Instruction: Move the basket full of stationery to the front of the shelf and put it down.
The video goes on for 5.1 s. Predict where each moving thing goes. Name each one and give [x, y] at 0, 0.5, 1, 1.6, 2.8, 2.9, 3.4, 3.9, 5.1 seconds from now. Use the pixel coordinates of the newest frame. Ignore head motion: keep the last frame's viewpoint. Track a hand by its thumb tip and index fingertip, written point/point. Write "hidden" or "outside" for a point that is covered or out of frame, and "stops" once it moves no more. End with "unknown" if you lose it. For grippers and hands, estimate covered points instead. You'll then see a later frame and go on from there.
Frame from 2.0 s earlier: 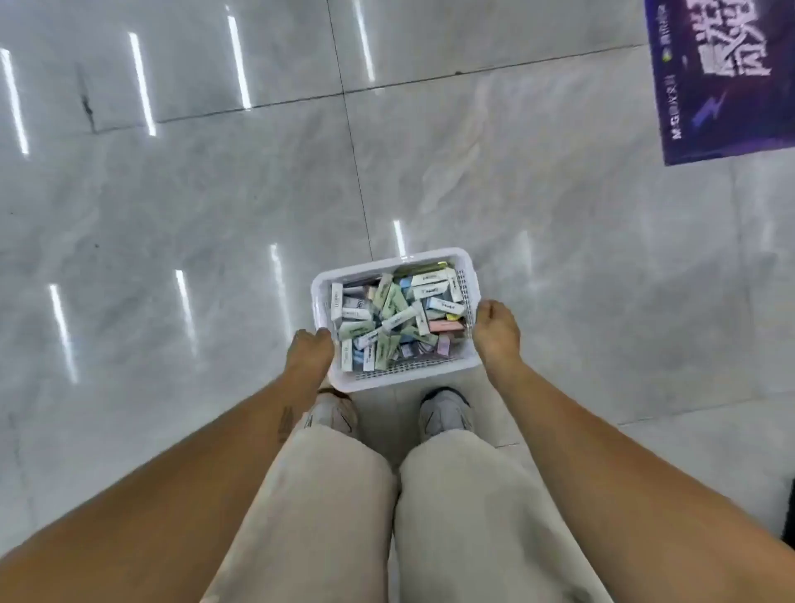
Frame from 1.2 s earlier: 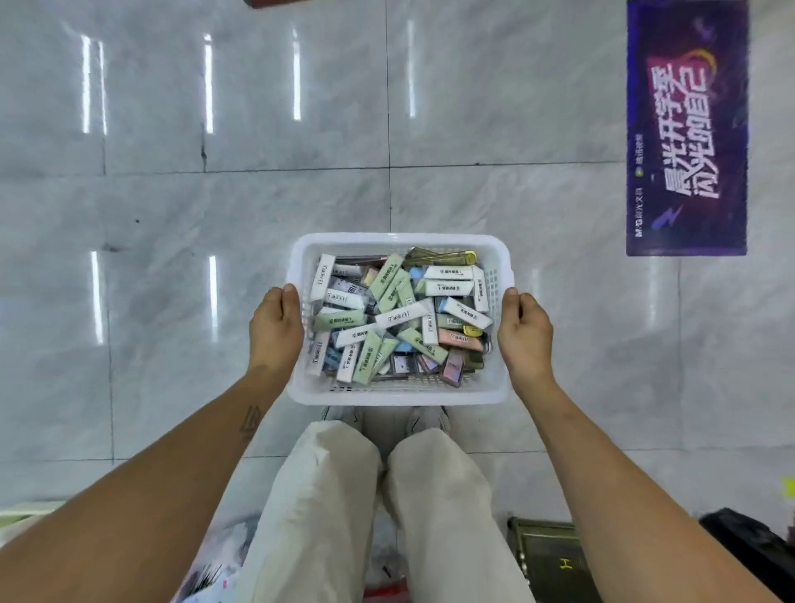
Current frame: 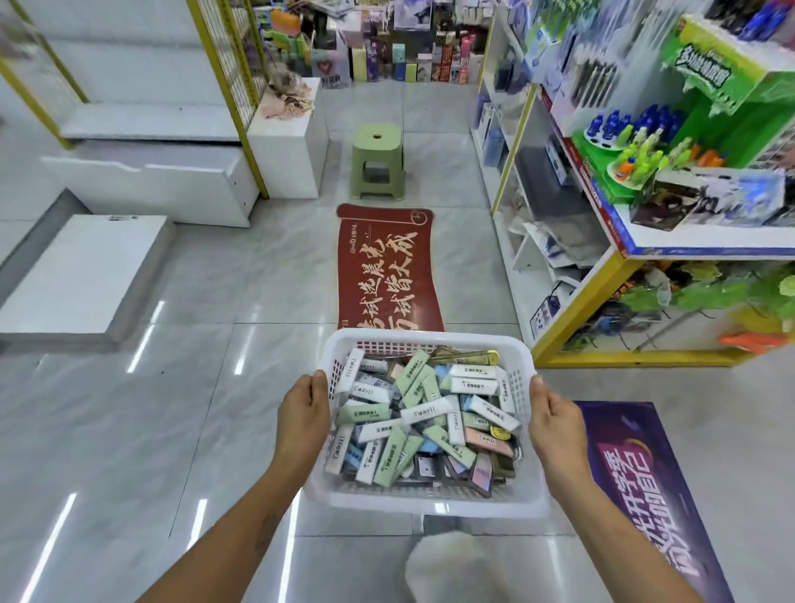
white plastic basket of stationery: [425, 420] [414, 207] [378, 102] [388, 46] [440, 31] [443, 37] [458, 85] [461, 139] [459, 161]
left hand: [318, 370]/[329, 400] [334, 165]/[340, 191] [320, 64]/[324, 84] [349, 11]/[351, 26] [433, 2]/[425, 6] [439, 7]/[432, 11] [467, 63]/[459, 65] [467, 116]/[462, 122] [462, 141]/[460, 143]
right hand: [536, 378]/[537, 424] [487, 162]/[482, 196] [435, 73]/[428, 99] [433, 25]/[429, 50] [472, 32]/[458, 42] [473, 38]/[459, 48] [475, 91]/[462, 93] [476, 146]/[465, 152] [471, 169]/[465, 174]

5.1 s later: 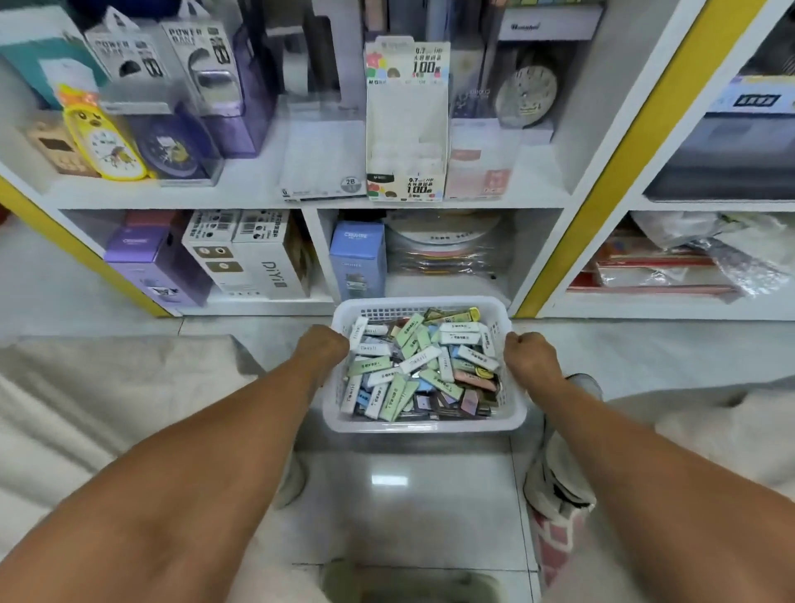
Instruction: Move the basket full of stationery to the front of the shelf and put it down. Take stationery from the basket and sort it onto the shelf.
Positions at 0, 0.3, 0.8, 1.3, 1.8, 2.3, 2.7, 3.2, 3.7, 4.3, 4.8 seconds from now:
white plastic basket of stationery: [424, 364] [414, 377] stops
bunch of pencil lead cases: hidden hidden hidden hidden hidden [439, 367] [439, 365] [437, 356] [436, 356] [412, 356] [416, 315]
left hand: [346, 341]/[335, 348] [353, 367]/[346, 368] [402, 368]/[411, 341] [443, 388]/[434, 357] [429, 388]/[431, 353] [431, 385]/[433, 360] [416, 374]/[431, 357] [412, 360]/[427, 345] [420, 386]/[428, 356] [416, 370]/[414, 351] [430, 324]/[432, 321]
right hand: [512, 334]/[510, 356] [489, 366]/[490, 374] [477, 375]/[471, 357] [454, 383]/[459, 368] [457, 397]/[461, 374] [442, 386]/[454, 358] [464, 381]/[459, 350] [466, 371]/[463, 343] [462, 326]/[461, 324] [456, 353]/[456, 341] [428, 360]/[417, 346]

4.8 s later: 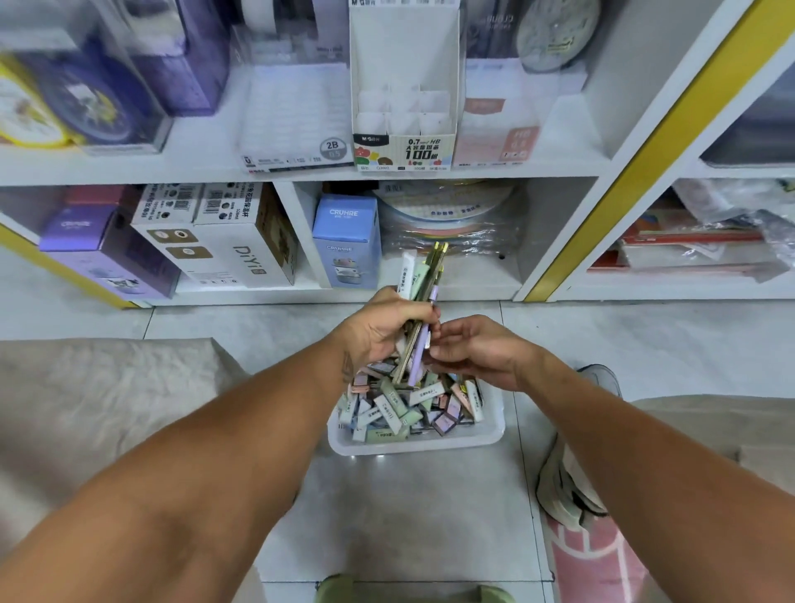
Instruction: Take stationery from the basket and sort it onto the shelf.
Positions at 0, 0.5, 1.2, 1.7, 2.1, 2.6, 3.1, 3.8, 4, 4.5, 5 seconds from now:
bunch of pencil lead cases: [417, 311] [414, 274] [387, 158] [356, 56] [272, 32] [197, 69] [150, 93] [189, 78] [245, 63] outside [301, 18]
white pencil lead case: hidden [429, 345] [482, 145] [480, 36] [405, 5] [309, 54] [244, 110] hidden hidden hidden hidden
yellow-capped lead refill pack: hidden hidden hidden [366, 100] [285, 71] [210, 110] [167, 136] [204, 121] [255, 106] [364, 27] [372, 20]
white pencil lead case: [406, 274] [396, 226] [366, 93] outside outside outside [96, 21] [141, 3] outside outside outside
green pencil lead case: hidden hidden [389, 107] outside outside [174, 1] [126, 29] [167, 11] outside outside outside
left hand: [435, 322]/[437, 317] [441, 285]/[443, 280] [435, 189]/[419, 168] [417, 56]/[405, 57] [330, 27]/[300, 12] [244, 57]/[227, 65] [195, 79]/[184, 88] [242, 58]/[226, 72] [288, 44]/[276, 44] outside/[339, 1] [357, 28]/[341, 39]
right hand: [432, 364]/[419, 346] [433, 363]/[434, 346] [488, 125]/[489, 105] [461, 8]/outside [418, 18]/outside [324, 43]/[304, 14] [253, 88]/[245, 73] [240, 22]/[234, 29] outside/[250, 26] [378, 1]/outside outside

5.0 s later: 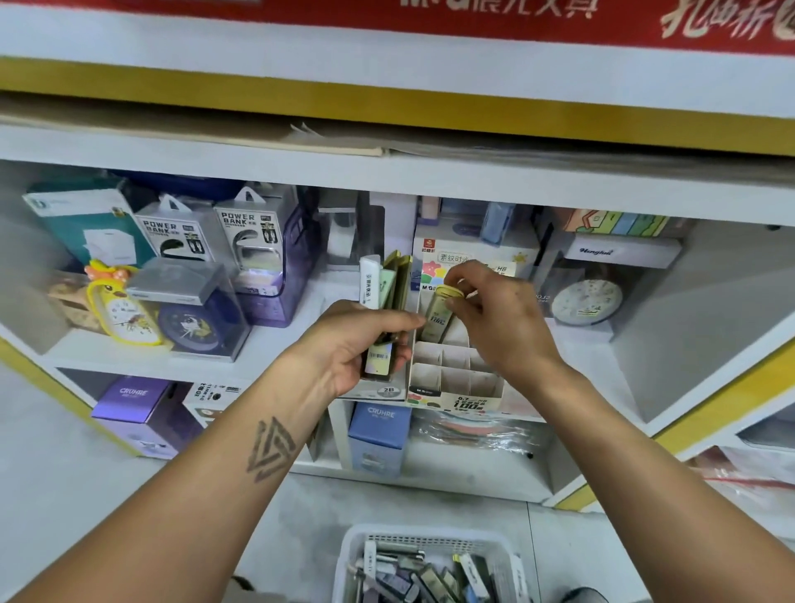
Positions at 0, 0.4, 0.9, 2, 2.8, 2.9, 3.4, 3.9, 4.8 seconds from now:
bunch of pencil lead cases: [383, 313] [389, 319] [411, 323] [378, 296] [408, 316] [405, 314] [374, 305] [395, 316] [380, 303]
yellow-capped lead refill pack: [439, 316] [428, 335] stops
yellow-capped lead refill pack: hidden hidden [415, 350] [445, 304] hidden hidden hidden hidden hidden
yellow-capped lead refill pack: hidden hidden hidden hidden hidden hidden hidden [409, 332] [439, 316]
white pencil lead case: [370, 282] [377, 287] [394, 289] [356, 272] [391, 293] [384, 288] [352, 279] [367, 287] [359, 283]
green pencil lead case: [385, 288] [393, 293] [411, 292] [376, 278] [408, 300] [402, 294] [393, 295] [383, 295] [377, 291]
left hand: [427, 327]/[412, 328] [433, 335]/[420, 337] [436, 344]/[447, 340] [400, 322]/[396, 315] [436, 329]/[441, 334] [433, 322]/[437, 324] [397, 309]/[396, 308] [413, 318]/[414, 322] [403, 316]/[401, 324]
right hand: [451, 298]/[450, 285] [450, 287]/[440, 283] [440, 304]/[443, 293] [464, 285]/[459, 272] [442, 289]/[448, 278] [446, 290]/[454, 282] [459, 292]/[451, 277] [443, 289]/[433, 295] [452, 296]/[446, 284]

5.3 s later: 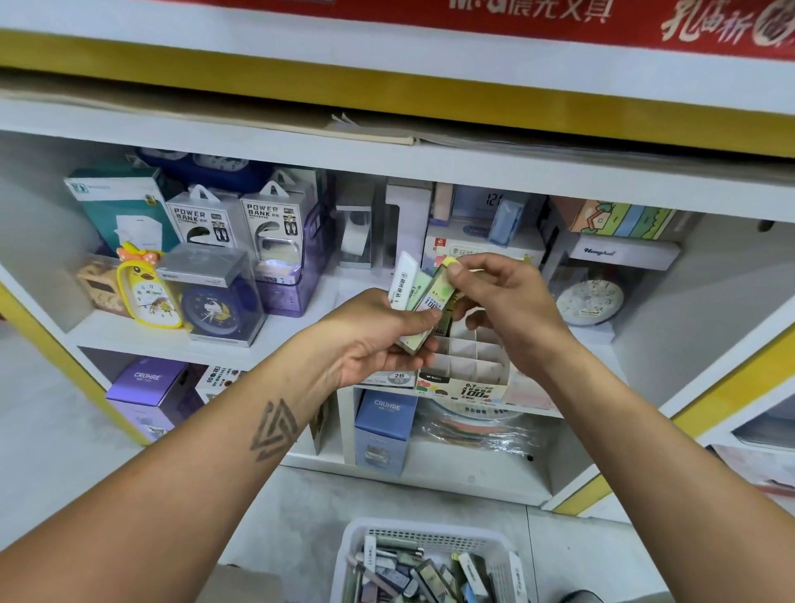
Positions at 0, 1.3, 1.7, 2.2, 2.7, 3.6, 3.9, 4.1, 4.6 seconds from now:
bunch of pencil lead cases: [415, 298] [414, 297] [387, 279] [296, 267] [267, 277] [317, 295] [289, 283] [300, 284] [277, 286]
blue pencil lead case: hidden [429, 319] [437, 311] [379, 325] [354, 348] [351, 356] stops
blue pencil lead case: hidden [425, 295] [402, 285] [309, 275] [278, 288] [340, 317] [343, 323] [349, 335] [354, 328]
white pencil lead case: [402, 280] [401, 279] [376, 268] [284, 257] [254, 269] [309, 285] [284, 275] [297, 275] [272, 277]
green pencil lead case: [419, 288] [416, 288] [391, 277] [300, 266] [272, 279] [324, 297] [300, 284] [310, 287] [288, 288]
left hand: [440, 316]/[440, 321] [441, 315]/[440, 321] [417, 304]/[419, 311] [322, 293]/[327, 307] [295, 308]/[301, 321] [348, 326]/[352, 340] [325, 317]/[328, 329] [329, 319]/[332, 333] [307, 316]/[313, 335]
right hand: [454, 272]/[450, 272] [446, 290]/[442, 290] [457, 314]/[461, 306] [381, 315]/[374, 302] [364, 324]/[356, 327] [354, 312]/[353, 304] [365, 319]/[363, 307] [343, 345]/[338, 328] [365, 316]/[361, 312]

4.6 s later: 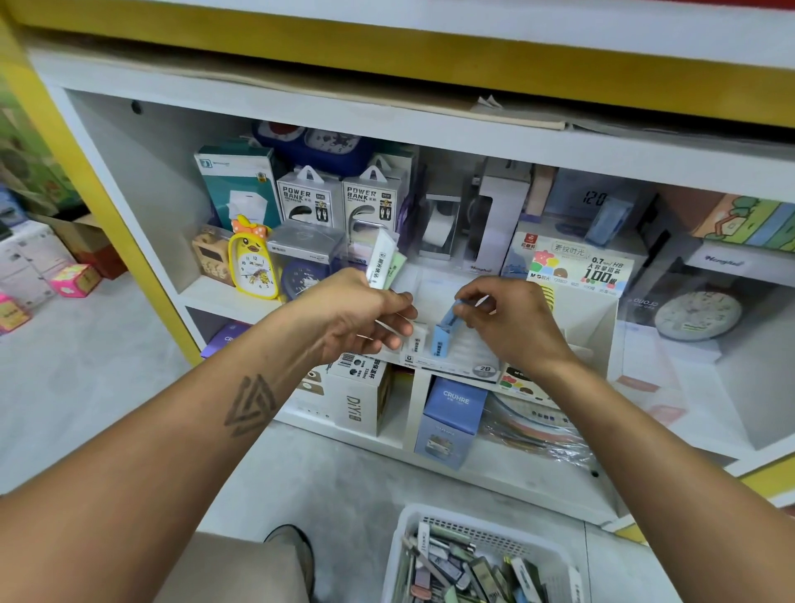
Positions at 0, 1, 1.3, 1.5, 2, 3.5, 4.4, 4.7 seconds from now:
bunch of pencil lead cases: [384, 267] [417, 291] hidden hidden hidden hidden hidden hidden
white pencil lead case: [380, 259] [414, 286] [444, 309] [443, 310] [485, 329] [420, 324] hidden hidden
green pencil lead case: [394, 270] [426, 299] [431, 331] [418, 322] [407, 311] [383, 307] [477, 330] [464, 344]
left hand: [409, 299]/[411, 318] [431, 335]/[426, 343] [464, 336]/[466, 336] [428, 305]/[441, 323] [406, 301]/[420, 319] [380, 300]/[391, 309] [432, 321]/[449, 293] [412, 343]/[446, 315]
right hand: [459, 306]/[456, 301] [449, 267]/[440, 262] [446, 300]/[451, 283] [466, 296]/[471, 294] [495, 308]/[492, 307] [430, 314]/[417, 312] [486, 318]/[484, 310] [478, 330]/[476, 328]

